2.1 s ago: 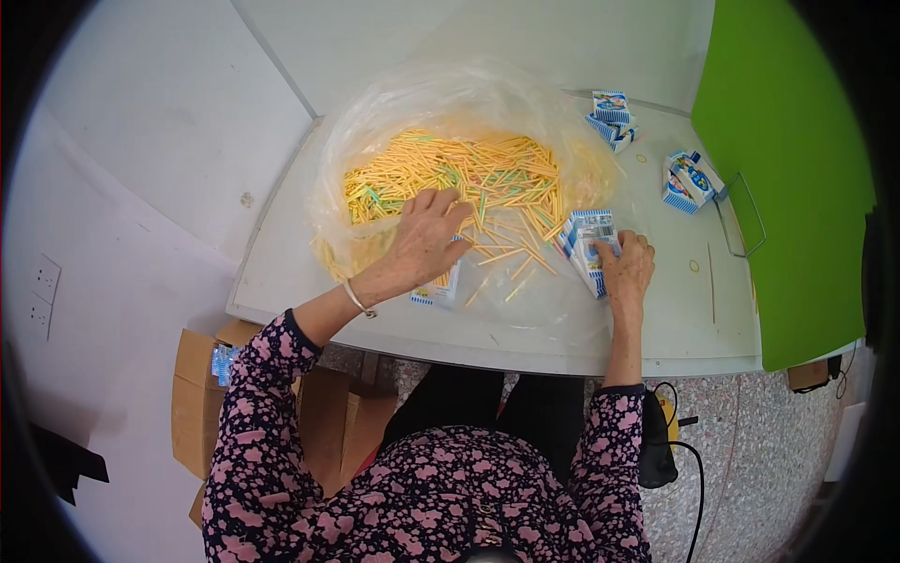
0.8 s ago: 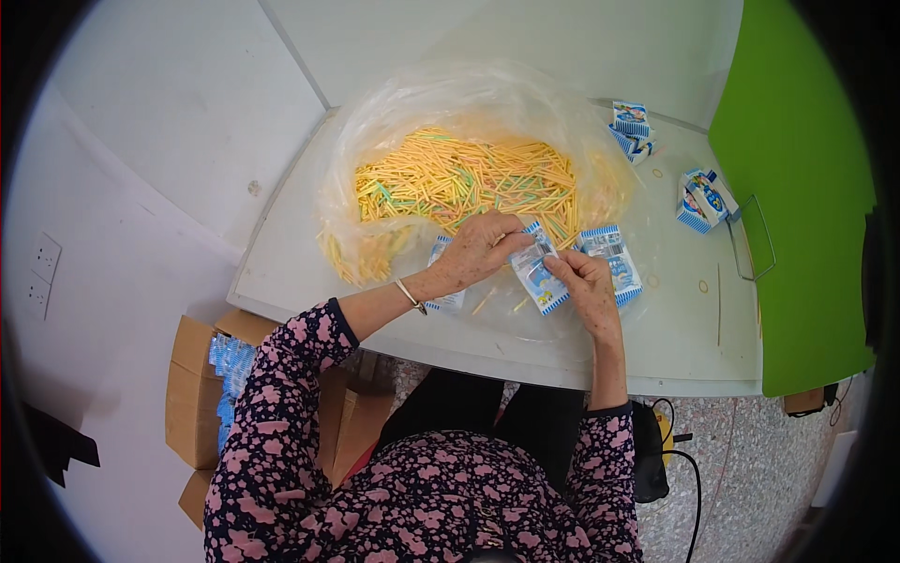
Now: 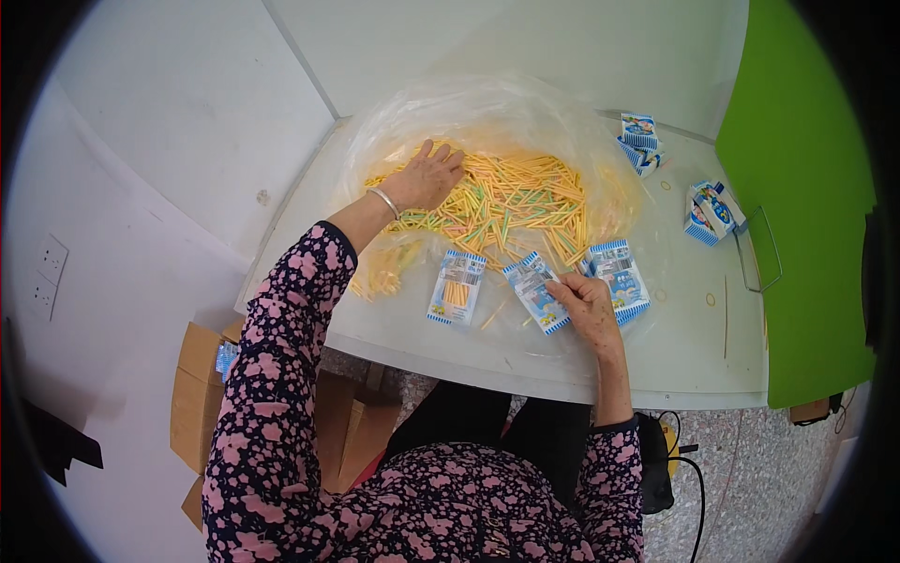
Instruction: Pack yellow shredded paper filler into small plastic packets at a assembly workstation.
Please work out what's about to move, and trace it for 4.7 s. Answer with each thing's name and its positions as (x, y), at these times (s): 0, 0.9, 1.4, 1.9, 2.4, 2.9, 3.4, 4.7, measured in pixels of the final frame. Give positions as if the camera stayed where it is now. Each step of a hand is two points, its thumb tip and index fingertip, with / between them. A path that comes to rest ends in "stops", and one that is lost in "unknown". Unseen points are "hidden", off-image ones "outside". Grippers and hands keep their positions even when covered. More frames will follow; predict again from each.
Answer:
blue and white plastic packet: (539, 293) (568, 215) (564, 202) (559, 198) (540, 226) (539, 257) (538, 270) (602, 230)
bunch of yellow sticks: hidden (495, 157) (516, 210) (516, 207) (483, 183) (504, 188) (522, 217) (603, 235)
left hand: (446, 183)/(451, 176) (502, 151)/(508, 161) (529, 190)/(529, 188) (524, 190)/(532, 189) (484, 152)/(496, 160) (496, 149)/(519, 174) (537, 209)/(551, 218) (538, 275)/(544, 270)
right hand: (551, 286)/(550, 294) (573, 221)/(563, 222) (560, 208)/(547, 197) (557, 205)/(546, 195) (553, 223)/(545, 222) (548, 258)/(539, 261) (548, 264)/(539, 260) (601, 237)/(591, 230)

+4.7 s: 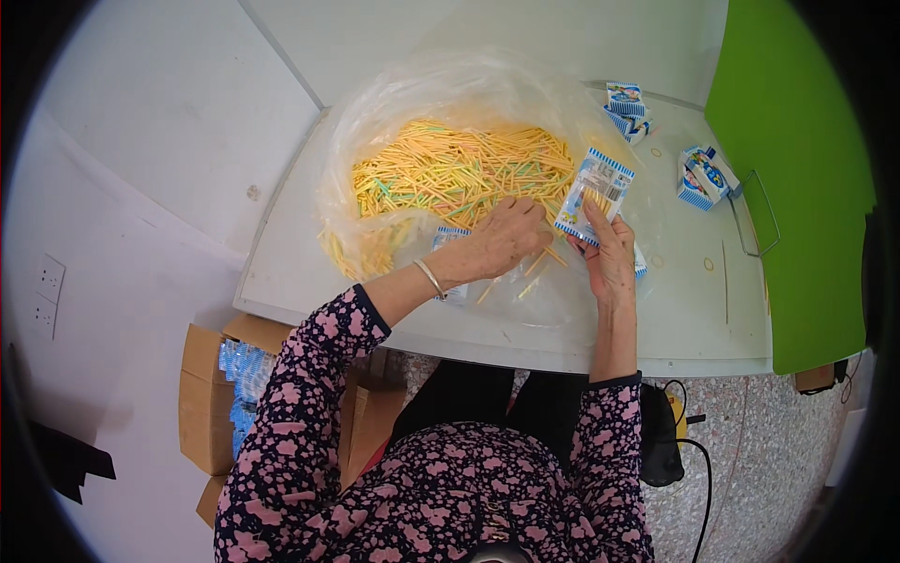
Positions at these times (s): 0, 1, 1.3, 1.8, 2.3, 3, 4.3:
blue and white plastic packet: (593, 197) (589, 199) (543, 217) (563, 209) (566, 208) (542, 229) (536, 240)
bunch of yellow sticks: (595, 201) (582, 206) (550, 227) (569, 219) (565, 217) (543, 238) (535, 244)
few yellow sticks: (547, 249) (538, 176) (533, 147) hidden hidden hidden hidden
thin yellow stick: hidden hidden hidden hidden (527, 231) (536, 177) hidden
left hand: (533, 246)/(538, 241) (520, 193)/(531, 170) (534, 146)/(533, 127) (535, 181)/(537, 177) (516, 245)/(519, 238) (535, 165)/(540, 160) (537, 227)/(535, 201)
right hand: (593, 203)/(583, 198) (582, 209)/(570, 204) (552, 230)/(541, 225) (566, 224)/(554, 215) (567, 222)/(556, 212) (545, 239)/(534, 233) (528, 252)/(524, 250)

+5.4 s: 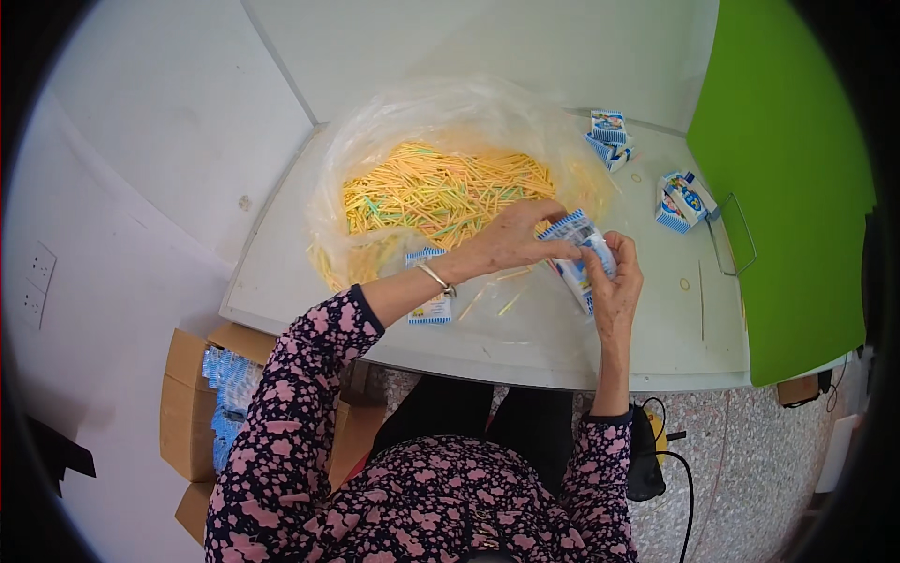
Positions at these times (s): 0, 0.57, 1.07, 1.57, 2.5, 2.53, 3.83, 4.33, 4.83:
blue and white plastic packet: (581, 243) (531, 259) (532, 263) (522, 280) (509, 292) (509, 291) (542, 228) (540, 189) (533, 191)
blue and white plastic packet: hidden (529, 273) (497, 272) stops
bunch of yellow sticks: hidden hidden hidden hidden hidden hidden (473, 159) (501, 186) (489, 183)
left hand: (565, 246)/(555, 232) (528, 246)/(509, 249) (526, 248)/(524, 234) (514, 258)/(505, 257) (543, 191)/(537, 184) (542, 191)/(537, 183) (479, 151)/(490, 165) (510, 184)/(515, 177) (496, 168)/(505, 173)
right hand: (588, 251)/(602, 243) (546, 255)/(548, 263) (542, 252)/(540, 255) (529, 267)/(531, 276) (518, 281)/(528, 289) (518, 281)/(527, 288) (549, 226)/(539, 223) (539, 193)/(528, 182) (548, 191)/(541, 185)

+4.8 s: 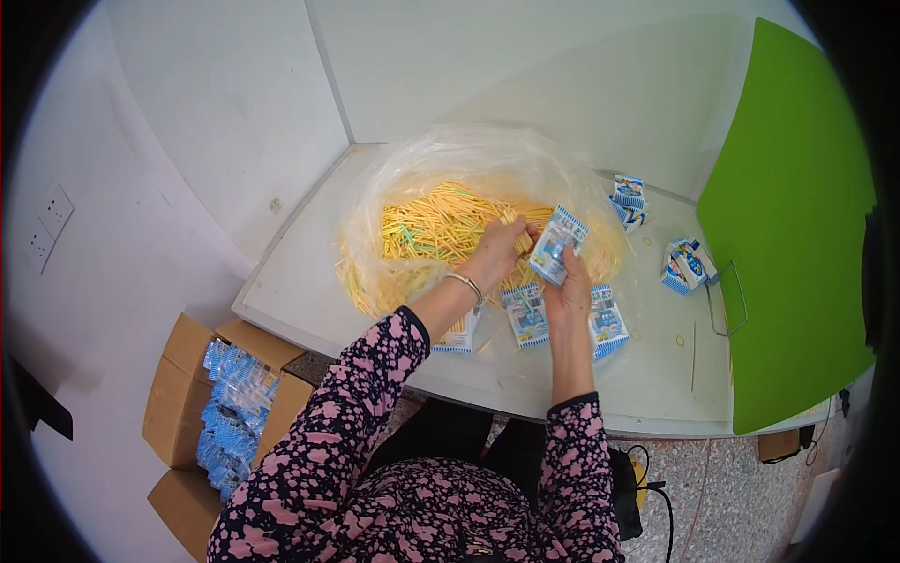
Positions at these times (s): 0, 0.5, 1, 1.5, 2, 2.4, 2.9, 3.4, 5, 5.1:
blue and white plastic packet: (557, 245) (544, 280) (545, 289) (544, 300) (542, 308) (544, 309) (544, 312) (533, 295) (539, 276) (540, 275)
bunch of yellow sticks: (517, 232) (516, 216) (529, 236) (529, 243) (517, 246) (519, 253) (524, 261) (521, 251) (538, 284) (539, 282)
left hand: (526, 219)/(533, 224) (518, 191)/(525, 198) (538, 214)/(555, 236) (546, 228)/(558, 246) (527, 221)/(540, 226) (528, 231)/(544, 235) (534, 245)/(553, 261) (535, 244)/(545, 256) (542, 271)/(538, 268) (544, 268)/(539, 266)
right hand: (570, 247)/(565, 240) (554, 277)/(546, 284) (558, 286)/(549, 293) (555, 298)/(547, 302) (554, 304)/(543, 306) (555, 307)/(543, 308) (555, 307)/(542, 308) (543, 294)/(533, 296) (553, 285)/(545, 277) (554, 285)/(545, 276)

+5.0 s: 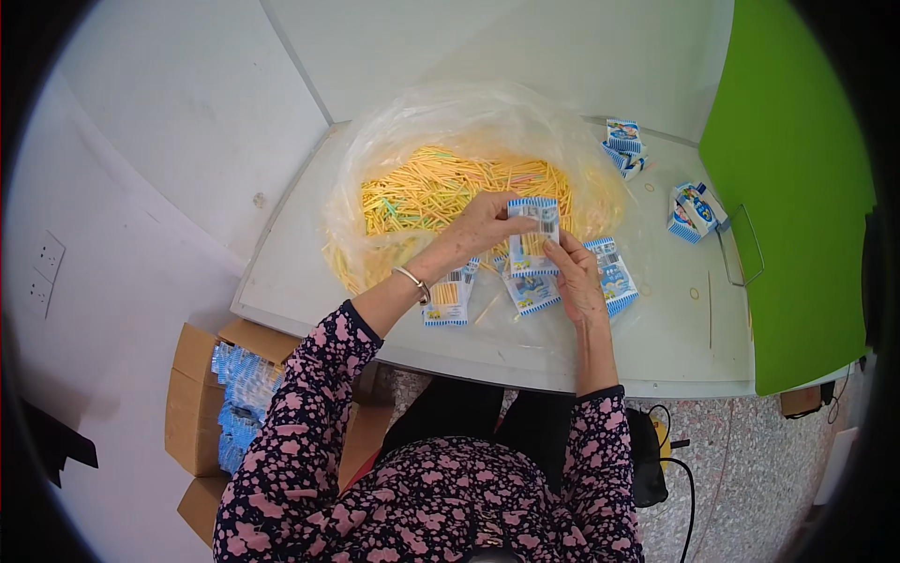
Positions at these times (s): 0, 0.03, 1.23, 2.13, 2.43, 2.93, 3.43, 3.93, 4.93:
blue and white plastic packet: (533, 235) (533, 233) (551, 250) (544, 255) (534, 265) (531, 271) (477, 266) (445, 292) (444, 289)
blue and white plastic packet: (612, 272) (612, 272) (612, 272) (612, 272) (612, 272) (612, 272) (599, 268) (598, 268) (543, 268)
bunch of yellow sticks: (533, 243) (533, 242) (551, 256) (544, 261) (536, 269) (530, 275) (478, 275) (444, 285) (445, 286)
few yellow sticks: hidden hidden hidden (473, 172) (524, 198) (528, 250) hidden hidden hidden
left hand: (535, 229)/(531, 226) (536, 226)/(532, 224) (478, 206)/(475, 204) (472, 185)/(468, 186) (509, 171)/(515, 179) (529, 224)/(532, 229) (477, 240)/(478, 230) (476, 247)/(475, 226) (538, 246)/(531, 245)
right hand: (549, 243)/(540, 235) (550, 243)/(540, 234) (554, 261)/(544, 261) (548, 263)/(540, 257) (540, 271)/(531, 266) (535, 278)/(525, 271) (579, 267)/(594, 251) (608, 263)/(616, 264) (549, 265)/(551, 268)

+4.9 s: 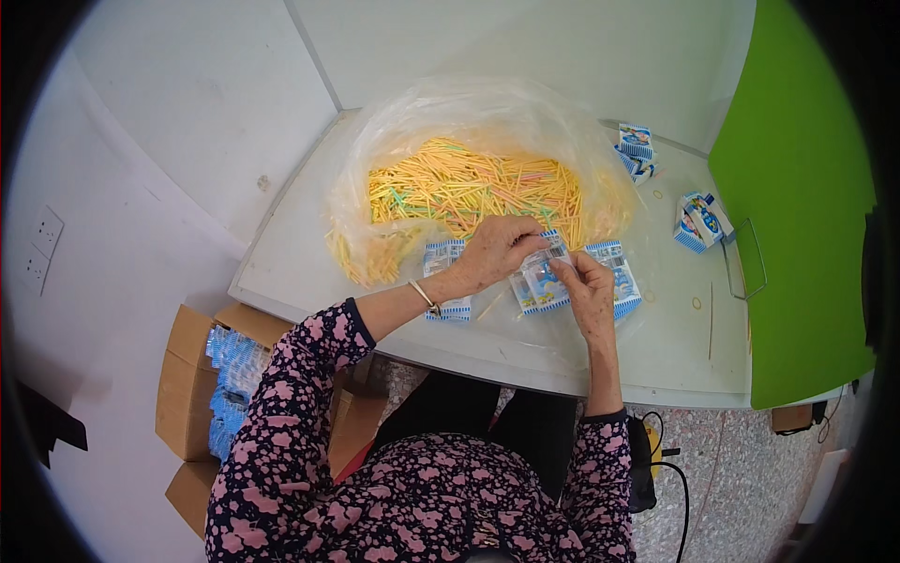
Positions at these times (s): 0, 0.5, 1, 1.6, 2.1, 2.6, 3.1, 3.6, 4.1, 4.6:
blue and white plastic packet: (548, 267) (571, 260) (584, 257) (577, 254) (591, 239) (564, 167) (548, 176) (569, 199) (562, 197) (545, 249)
bunch of yellow sticks: hidden hidden hidden hidden (520, 151) (528, 240) (526, 232) (530, 207) (529, 207) (522, 174)
left hand: (544, 245)/(537, 244) (545, 199)/(539, 202) (544, 181)/(542, 174) (534, 176)/(533, 169) (519, 168)/(512, 169) (546, 217)/(547, 229) (542, 207)/(546, 212) (542, 192)/(546, 193) (537, 191)/(545, 201) (530, 147)/(544, 173)
right hand: (554, 265)/(556, 268) (576, 258)/(572, 269) (591, 257)/(588, 275) (587, 253)/(586, 274) (594, 239)/(585, 242) (572, 167)/(564, 167) (548, 177)/(542, 179) (566, 204)/(556, 197) (567, 202)/(562, 194) (553, 250)/(544, 252)

